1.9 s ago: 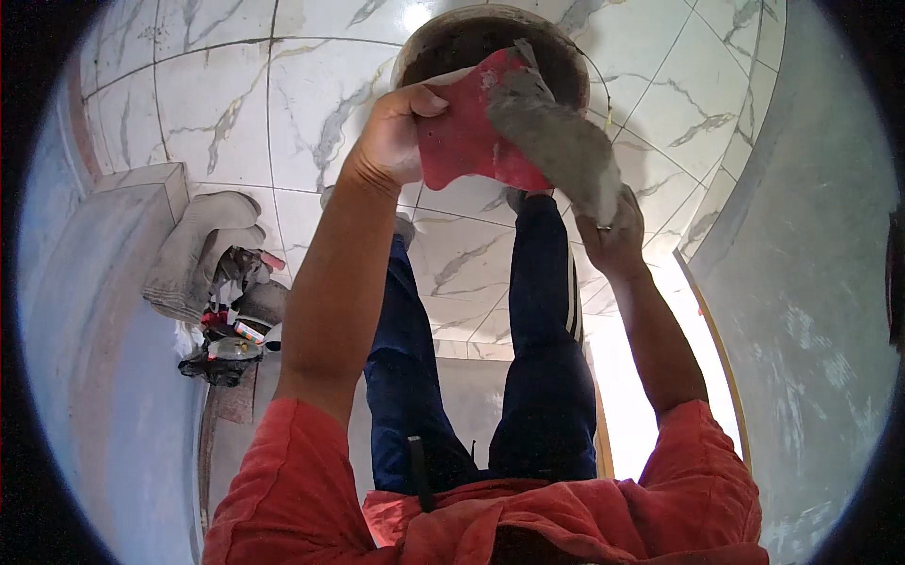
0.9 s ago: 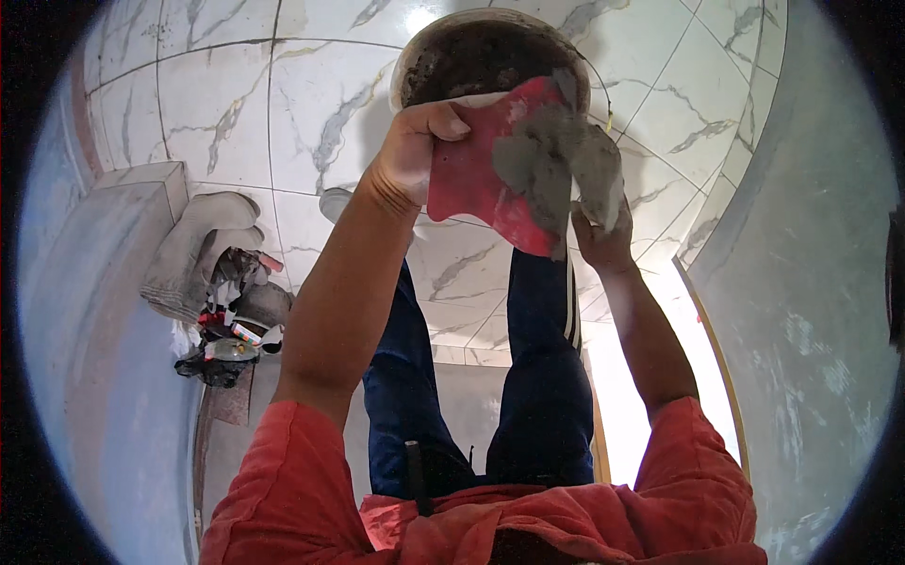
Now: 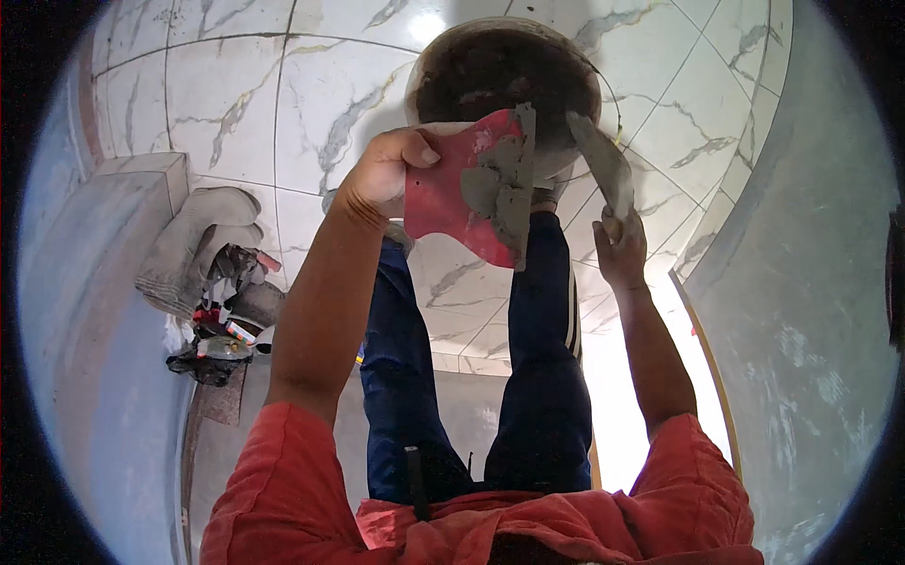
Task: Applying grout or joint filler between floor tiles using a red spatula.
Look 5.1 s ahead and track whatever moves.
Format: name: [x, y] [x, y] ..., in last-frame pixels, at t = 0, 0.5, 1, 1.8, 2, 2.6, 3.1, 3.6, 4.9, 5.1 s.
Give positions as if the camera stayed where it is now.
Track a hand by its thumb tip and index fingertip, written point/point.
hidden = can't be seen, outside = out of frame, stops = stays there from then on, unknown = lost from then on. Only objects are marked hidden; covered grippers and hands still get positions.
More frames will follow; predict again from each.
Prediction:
red plastic spatula: [474, 186] [375, 223] [260, 243] [264, 236] [286, 201] [305, 107] [354, 29] [363, 39] [300, 5] [317, 8]
wooden-handled metal trowel: [607, 172] [555, 118] [616, 74] stops
bucket of grout: [505, 88] [505, 88] [505, 88] [572, 78] [603, 69] stops
left hand: [418, 152]/[494, 134] [330, 232]/[376, 198] [236, 263]/[260, 223] [250, 255]/[262, 223] [276, 217]/[282, 192] [301, 122]/[313, 102] [341, 86]/[364, 82] [238, 79]/[221, 67] [251, 74]/[230, 63] [251, 76]/[230, 64]
right hand: [597, 223]/[613, 203] [582, 178]/[588, 144] [434, 289]/[442, 266] [529, 162]/[529, 143] [482, 185]/[481, 158] [307, 160]/[313, 110] [359, 36]/[359, 27] [367, 40]/[371, 31] [316, 27]/[312, 8] [322, 23]/[337, 7]

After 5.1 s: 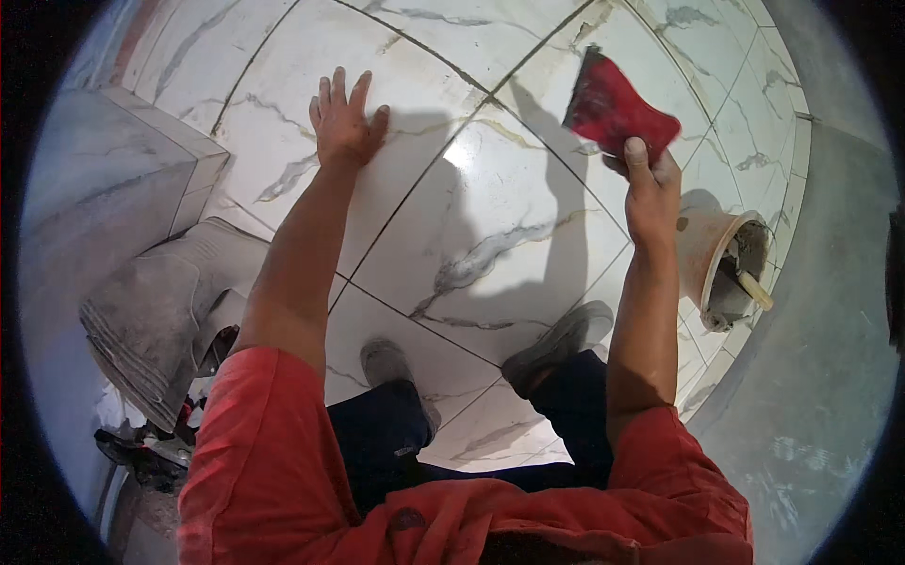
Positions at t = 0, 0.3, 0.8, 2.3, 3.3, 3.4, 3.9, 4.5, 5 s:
red plastic spatula: [617, 110] [584, 120] [570, 101] [558, 100] [577, 134] [595, 141] [618, 165] [618, 198] [636, 207]
right hand: [632, 136]/[625, 124] [609, 131]/[595, 121] [580, 111]/[576, 107] [564, 109]/[571, 100] [585, 146]/[595, 137] [596, 152]/[604, 143] [622, 169]/[624, 162] [622, 208]/[633, 199] [638, 221]/[647, 215]

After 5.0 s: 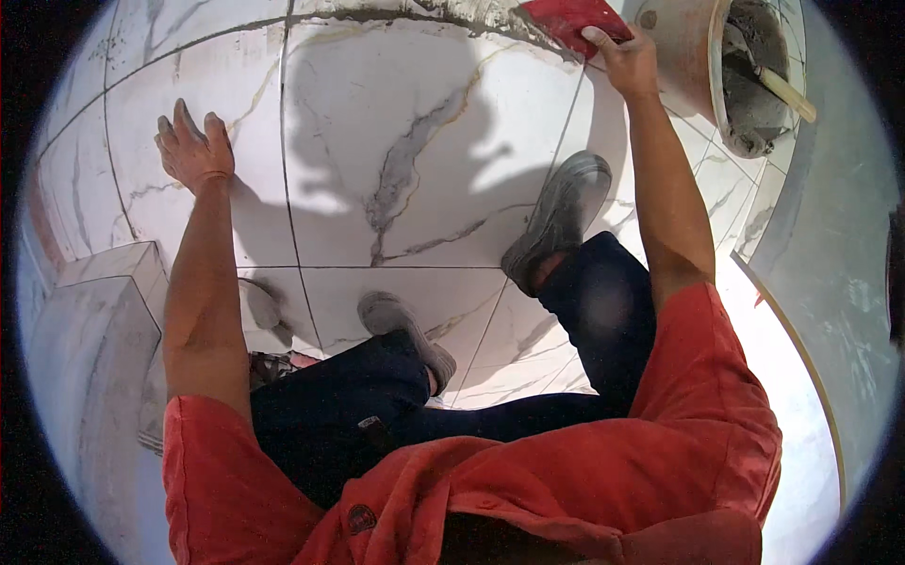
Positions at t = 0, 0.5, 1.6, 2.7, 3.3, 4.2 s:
red plastic spatula: [574, 23] [587, 29] outside outside outside outside
right hand: [584, 38]/[597, 27] [593, 41]/[602, 30] outside outside outside outside

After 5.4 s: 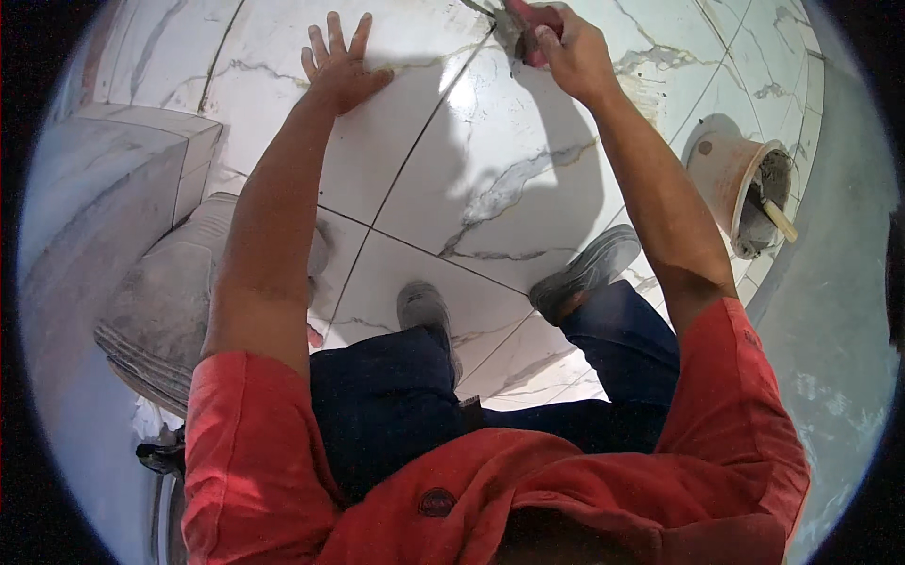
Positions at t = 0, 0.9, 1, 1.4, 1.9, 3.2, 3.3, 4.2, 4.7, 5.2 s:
red plastic spatula: [527, 30] [489, 52] [491, 55] [496, 32] [471, 30] [483, 46] [477, 46] [469, 35] [467, 28] [435, 67]
right hand: [543, 23]/[541, 16] [508, 24]/[518, 17] [502, 15]/[509, 22] [694, 217]/[695, 173] [694, 232]/[685, 216] [671, 214]/[667, 198] [671, 213]/[667, 196] [664, 210]/[666, 193] [667, 215]/[667, 198] [661, 211]/[661, 192]

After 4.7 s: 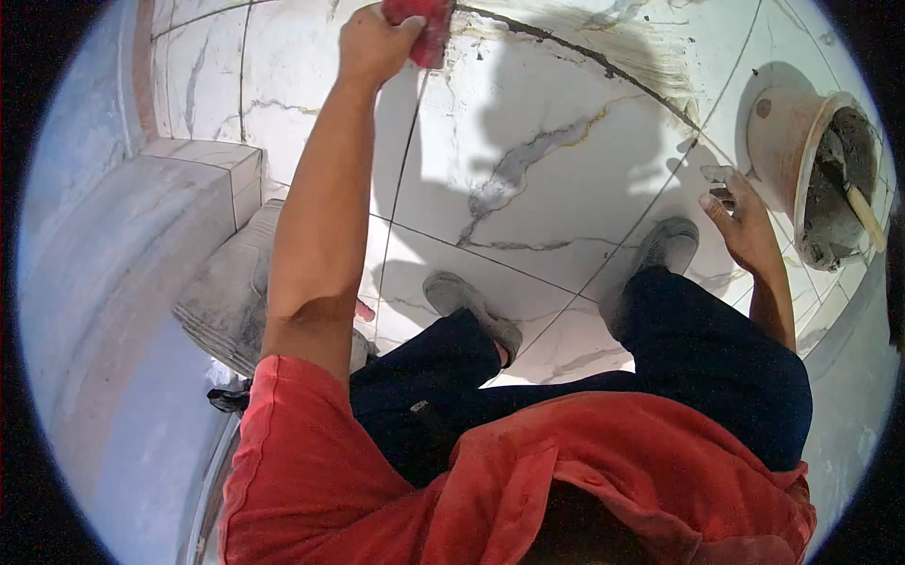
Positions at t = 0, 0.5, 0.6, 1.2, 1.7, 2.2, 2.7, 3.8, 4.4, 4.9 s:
red plastic spatula: [424, 23] [404, 70] [382, 64] [409, 114] [365, 130] [388, 184] [376, 200] [404, 155] [343, 116] [405, 97]
left hand: [418, 23]/[400, 22] [394, 70]/[381, 71] [377, 67]/[362, 68] [395, 114]/[384, 111] [367, 138]/[360, 137] [379, 190]/[375, 181] [366, 204]/[360, 192] [388, 158]/[377, 150] [352, 119]/[338, 120] [392, 105]/[379, 103]
right hand: [702, 197]/[709, 173] [698, 192]/[700, 166] [698, 190]/[701, 163] [694, 186]/[699, 159] [694, 183]/[697, 157] [690, 180]/[692, 155] [684, 171]/[683, 142] [686, 170]/[688, 144] stops

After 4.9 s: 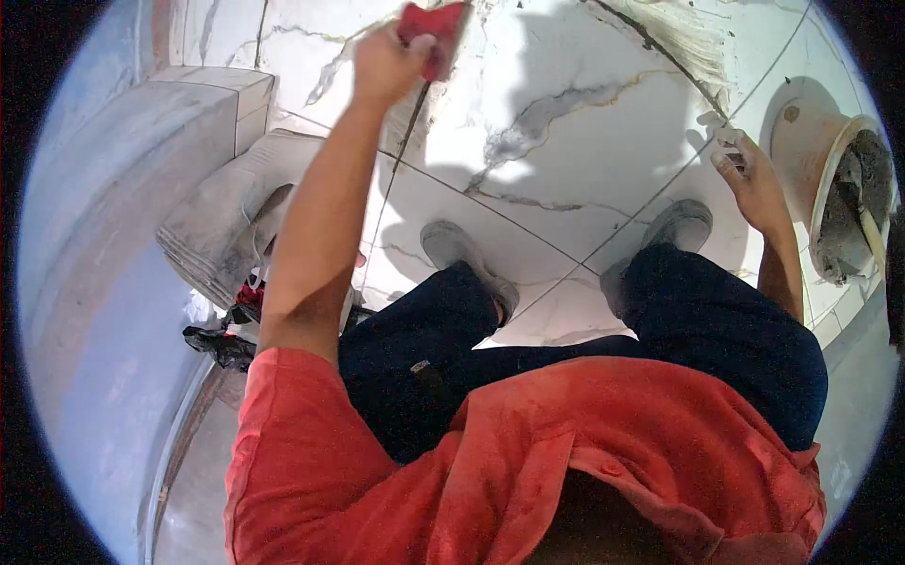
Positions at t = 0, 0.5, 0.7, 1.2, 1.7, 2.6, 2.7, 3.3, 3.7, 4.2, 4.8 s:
red plastic spatula: [436, 34] [399, 26] [398, 2] outside outside [360, 29] [389, 39] [393, 75] [405, 81] [468, 108] [463, 56]
left hand: [422, 39]/[407, 37] [397, 35]/[383, 34] [410, 5]/[391, 4] outside outside [371, 34]/[357, 36] [392, 45]/[377, 46] [392, 81]/[379, 78] [392, 96]/[411, 94] [485, 124]/[497, 101] [485, 115]/[508, 88]
right hand: [720, 155]/[720, 135] [719, 151]/[717, 128] [722, 152]/[723, 132] [724, 153]/[726, 134] [724, 152]/[723, 132] [719, 148]/[718, 126] [722, 151]/[720, 128] [707, 144]/[708, 122] [670, 123]/[664, 85] [515, 116]/[475, 101] [488, 44]/[443, 51]

